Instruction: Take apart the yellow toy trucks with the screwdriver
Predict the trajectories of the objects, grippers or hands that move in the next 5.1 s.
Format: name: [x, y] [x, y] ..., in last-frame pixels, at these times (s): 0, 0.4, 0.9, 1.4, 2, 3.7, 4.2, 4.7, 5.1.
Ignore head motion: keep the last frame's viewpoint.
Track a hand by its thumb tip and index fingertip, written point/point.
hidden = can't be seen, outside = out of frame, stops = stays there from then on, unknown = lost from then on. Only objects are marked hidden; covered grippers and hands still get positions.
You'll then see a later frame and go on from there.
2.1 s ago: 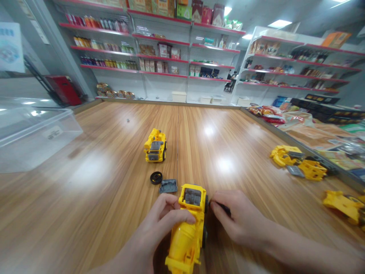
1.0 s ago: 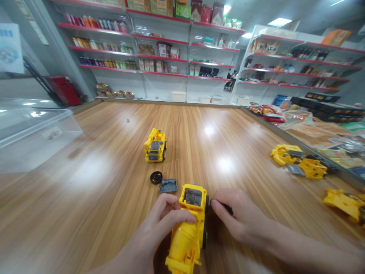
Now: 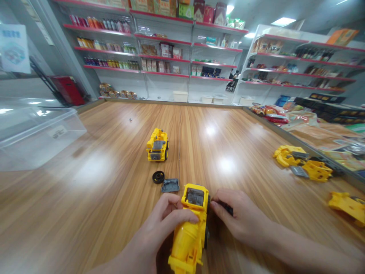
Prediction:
yellow toy cement mixer truck: [190, 228] [190, 228] [191, 228] [190, 228] [190, 227] [195, 228] [193, 225] [191, 222] [189, 220]
small black screwdriver: [225, 206] [229, 207] [227, 205] [226, 206] [227, 207] [226, 207] [224, 207] [234, 220] [226, 265]
small gray screw: hidden hidden hidden hidden hidden hidden hidden [213, 219] [199, 265]
left hand: [197, 266]/[202, 227] [198, 268]/[203, 226] [193, 242]/[206, 227] [190, 224]/[197, 220] [188, 225]/[195, 226] [183, 262]/[204, 235] unknown
right hand: [212, 204]/[218, 215] [217, 205]/[221, 214] [215, 206]/[217, 214] [215, 207]/[219, 214] [216, 206]/[221, 217] [213, 206]/[217, 215] [213, 208]/[214, 216] [220, 226]/[220, 228] outside/[204, 269]

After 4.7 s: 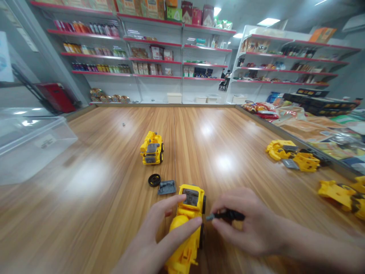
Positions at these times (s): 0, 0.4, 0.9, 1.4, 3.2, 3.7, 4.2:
yellow toy cement mixer truck: [188, 222] [186, 220] [183, 218] [183, 218] hidden [147, 193] [151, 200]
small black screwdriver: [229, 215] [222, 259] [229, 215] [223, 209] [212, 201] [204, 193] [210, 199]
black toy wheel with yellow hub: [205, 203] [205, 203] [204, 202] [204, 202] [200, 190] [191, 189] [184, 185]
black toy wheel with yellow hub: hidden [199, 232] [197, 231] [197, 231] hidden [168, 194] [166, 191]
small gray screw: [209, 217] [197, 263] hidden hidden hidden hidden hidden
right hand: [216, 223]/[216, 224] outside/[202, 266] [211, 216]/[210, 222] [213, 212]/[215, 219] [205, 199]/[198, 182] [203, 199]/[191, 189] [203, 199]/[197, 197]

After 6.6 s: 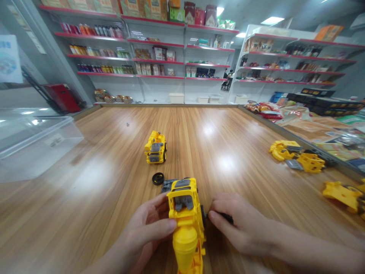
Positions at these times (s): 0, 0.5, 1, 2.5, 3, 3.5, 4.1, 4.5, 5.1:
yellow toy cement mixer truck: [186, 225] [186, 226] [187, 225] [157, 217] [160, 215] [168, 226] [163, 226] [170, 229] [172, 231]
small black screwdriver: [225, 217] [224, 215] [222, 212] [211, 188] [204, 185] [212, 212] [216, 188] [213, 190] [222, 200]
black toy wheel with yellow hub: [204, 216] [204, 216] [203, 215] [182, 203] [183, 203] [193, 220] [201, 185] stops
left hand: [179, 220]/[185, 189] [180, 220]/[185, 189] [180, 220]/[185, 191] [151, 208]/[160, 194] [151, 196]/[157, 184] [168, 203]/[181, 207] [166, 201]/[177, 209] [171, 205]/[183, 205] [166, 196]/[187, 206]
right hand: [212, 218]/[218, 229] [214, 219]/[215, 226] [210, 216]/[210, 219] [201, 188]/[201, 187] [197, 185]/[190, 181] [199, 239]/[191, 211] [206, 195]/[201, 186] [206, 194]/[204, 188] [213, 199]/[202, 197]

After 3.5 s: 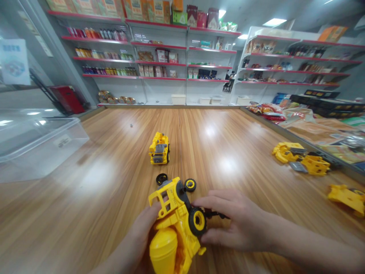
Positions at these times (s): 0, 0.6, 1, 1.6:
small black screwdriver: [217, 214] [220, 190] [217, 192] [226, 202]
black toy wheel with yellow hub: [198, 221] [205, 187] [204, 188] [205, 185]
right hand: [204, 240]/[196, 212] [210, 196]/[205, 188] [209, 195]/[208, 190] [218, 200]/[206, 198]

